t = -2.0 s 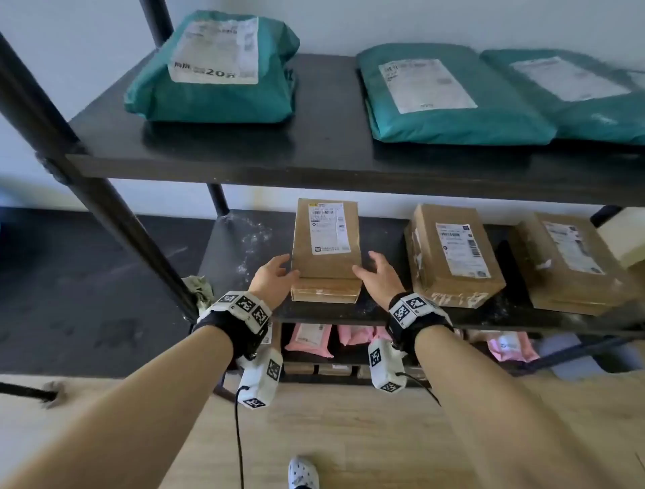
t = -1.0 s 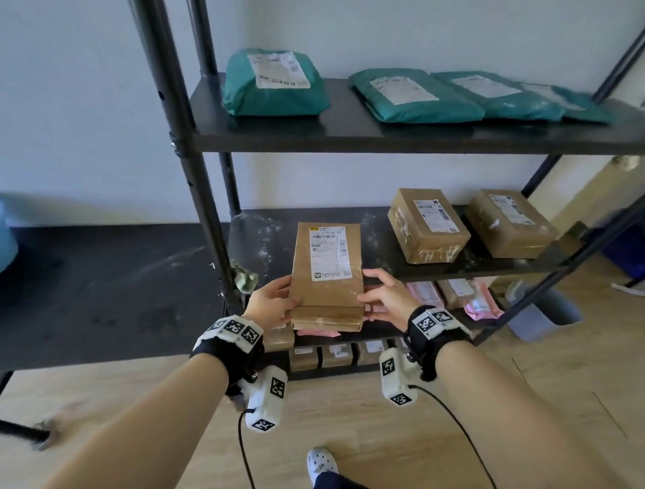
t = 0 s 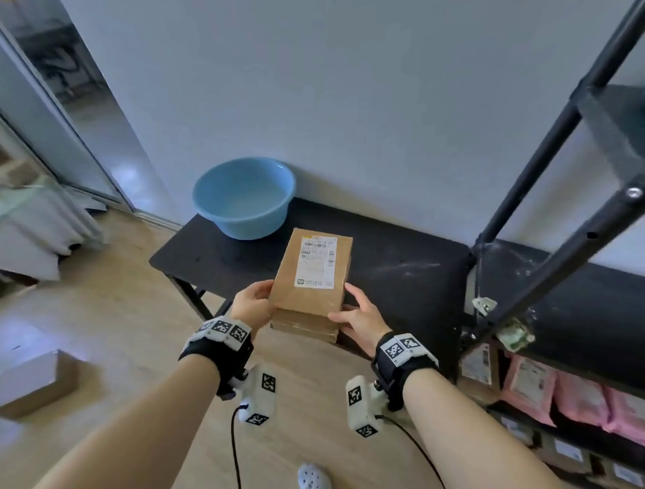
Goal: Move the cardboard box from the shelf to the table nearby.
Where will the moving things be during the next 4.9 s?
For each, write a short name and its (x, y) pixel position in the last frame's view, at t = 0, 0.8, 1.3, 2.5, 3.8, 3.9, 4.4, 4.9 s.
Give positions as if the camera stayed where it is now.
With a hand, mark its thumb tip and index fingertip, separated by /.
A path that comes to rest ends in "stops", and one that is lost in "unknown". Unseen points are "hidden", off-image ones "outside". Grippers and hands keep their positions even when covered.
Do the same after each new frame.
cardboard box with white and yellow label: (311, 280) (298, 250) (293, 248) stops
cardboard box with barcode label and crinkled tape: outside outside outside outside (438, 403) (411, 377) (352, 276) (345, 267)
left hand: (278, 309)/(278, 284) (274, 269)/(272, 255) (413, 382)/(404, 361) outside (417, 481)/(411, 423) (390, 441)/(383, 395) (327, 291)/(321, 271) (323, 280)/(320, 263)
right hand: (324, 321)/(337, 284) (313, 276)/(323, 259) (450, 392)/(455, 376) outside outside/(508, 434) (475, 463)/(470, 402) (379, 301)/(383, 275) (365, 294)/(374, 272)

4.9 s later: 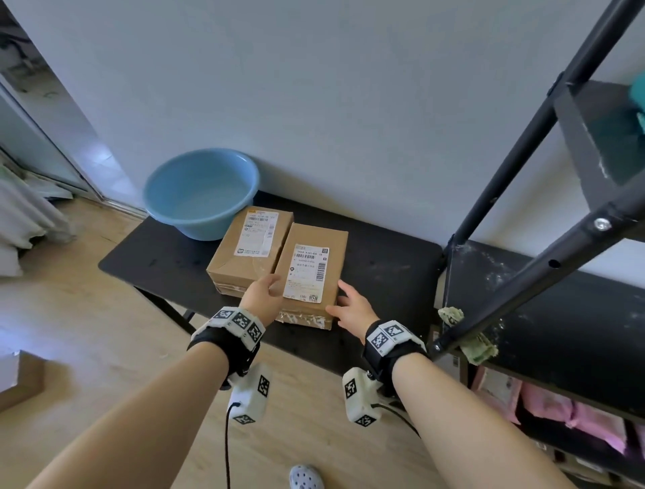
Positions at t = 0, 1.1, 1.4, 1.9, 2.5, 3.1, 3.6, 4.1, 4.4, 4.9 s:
cardboard box with barcode label: outside outside outside outside outside outside (436, 445) (371, 327) (370, 301) (370, 295)
left hand: (280, 295)/(279, 274) outside outside outside outside outside outside (350, 373)/(345, 347) (348, 323)/(348, 305) (362, 368)/(371, 343)
right hand: (326, 310)/(339, 282) outside outside outside outside outside outside (404, 384)/(416, 348) (392, 340)/(410, 313) (393, 363)/(406, 334)

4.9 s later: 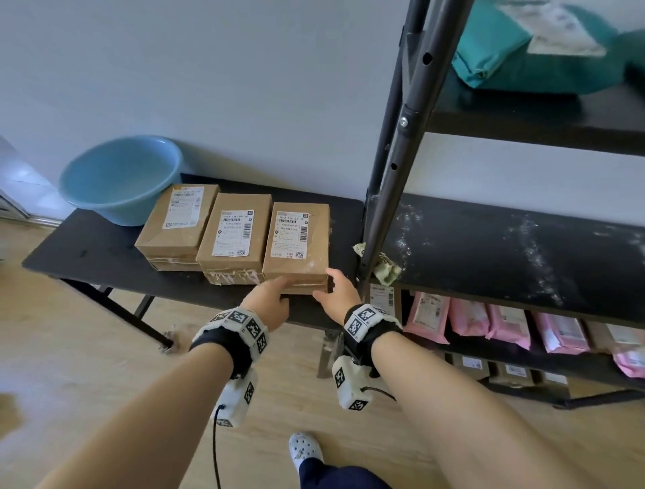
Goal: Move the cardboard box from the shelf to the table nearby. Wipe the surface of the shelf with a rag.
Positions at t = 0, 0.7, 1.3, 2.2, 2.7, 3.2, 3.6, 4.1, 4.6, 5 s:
light green rag: (386, 270) (386, 270) (386, 270) (390, 251) (373, 242) (382, 254) (405, 245) (403, 244) (372, 248) (415, 271)
left hand: (284, 298)/(293, 279) (391, 385)/(384, 370) (402, 315)/(391, 303) (387, 309)/(378, 292) (387, 316)/(381, 303) (389, 301)/(379, 291) (390, 298)/(379, 300) (388, 299)/(381, 300) (386, 300)/(381, 297) (398, 293)/(391, 284)
right hand: (314, 291)/(326, 268) (449, 382)/(441, 354) (418, 286)/(403, 266) (409, 261)/(399, 248) (383, 269)/(363, 250) (400, 279)/(376, 255) (412, 265)/(402, 244) (409, 262)/(397, 244) (380, 275)/(365, 253) (418, 294)/(407, 267)

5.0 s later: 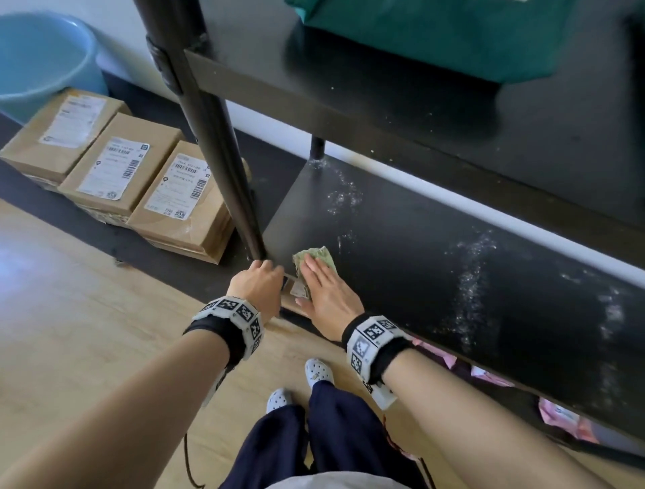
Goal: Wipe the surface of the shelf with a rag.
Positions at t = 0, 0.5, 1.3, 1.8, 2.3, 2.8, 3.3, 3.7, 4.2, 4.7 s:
light green rag: (313, 267) (373, 254) (327, 240) (364, 216) (348, 185) (299, 171) (306, 171) (331, 162) (324, 162) (337, 167)
left hand: (277, 288)/(278, 275) (280, 284)/(283, 272) (287, 269)/(289, 262) (291, 268)/(293, 257) (293, 263)/(296, 249) (294, 264)/(298, 248) (290, 264)/(294, 248) (297, 257)/(301, 242) (299, 256)/(304, 240) (302, 257)/(307, 242)
right hand: (299, 295)/(304, 260) (356, 278)/(356, 246) (325, 263)/(304, 232) (364, 237)/(362, 212) (352, 201)/(352, 182) (311, 188)/(301, 169) (310, 188)/(305, 172) (337, 173)/(334, 156) (333, 170)/(324, 158) (340, 180)/(339, 157)

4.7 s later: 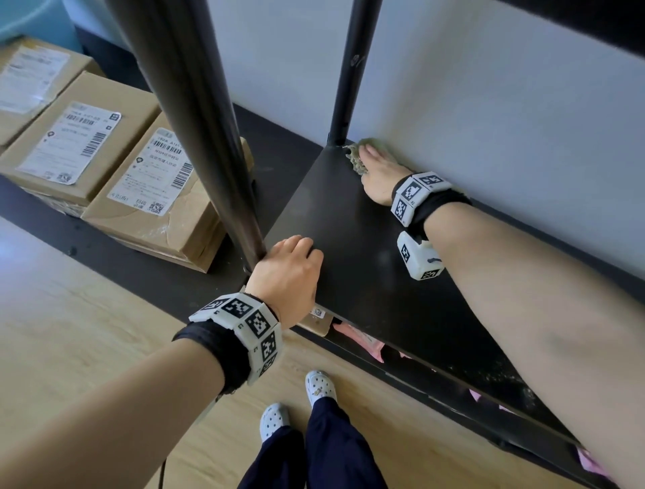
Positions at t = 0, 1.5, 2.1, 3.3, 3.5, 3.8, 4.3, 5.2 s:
light green rag: (363, 156) (340, 238) (361, 247) (438, 201) (378, 248) (450, 298) (347, 294) (475, 342)
left hand: (317, 272)/(323, 252) (312, 280)/(304, 279) (324, 267)/(308, 274) (337, 284)/(322, 280) (321, 294)/(311, 289) (322, 315)/(318, 307) (271, 326)/(278, 319) (299, 326)/(304, 316)
right hand: (366, 173)/(365, 144) (345, 263)/(322, 230) (360, 272)/(345, 236) (425, 219)/(423, 194) (373, 275)/(355, 240) (436, 322)/(432, 282) (327, 322)/(332, 277) (445, 353)/(463, 318)

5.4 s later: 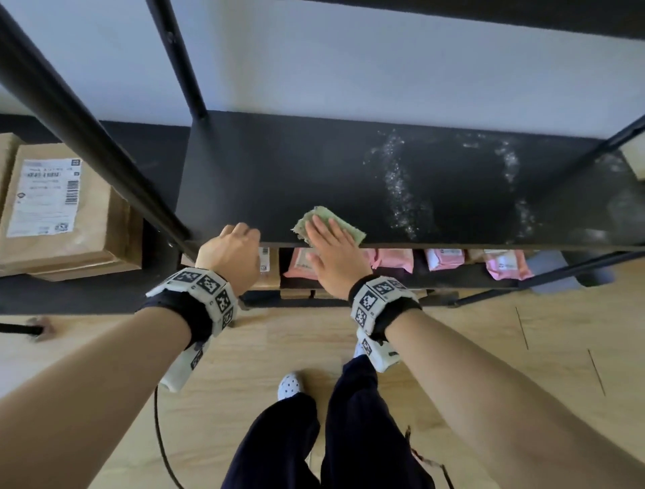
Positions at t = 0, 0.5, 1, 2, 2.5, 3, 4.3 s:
light green rag: (326, 226) (403, 229) (441, 198) (356, 172) (328, 175) (330, 136) (365, 157)
left hand: (255, 247)/(256, 242) (324, 235)/(322, 228) (337, 224)/(329, 219) (332, 208)/(328, 204) (300, 189)/(299, 183) (281, 189)/(278, 184) (341, 184)/(339, 179)
right hand: (310, 250)/(309, 220) (387, 251)/(385, 223) (436, 220)/(427, 194) (355, 192)/(340, 172) (317, 198)/(305, 177) (311, 158)/(312, 133) (357, 178)/(348, 157)

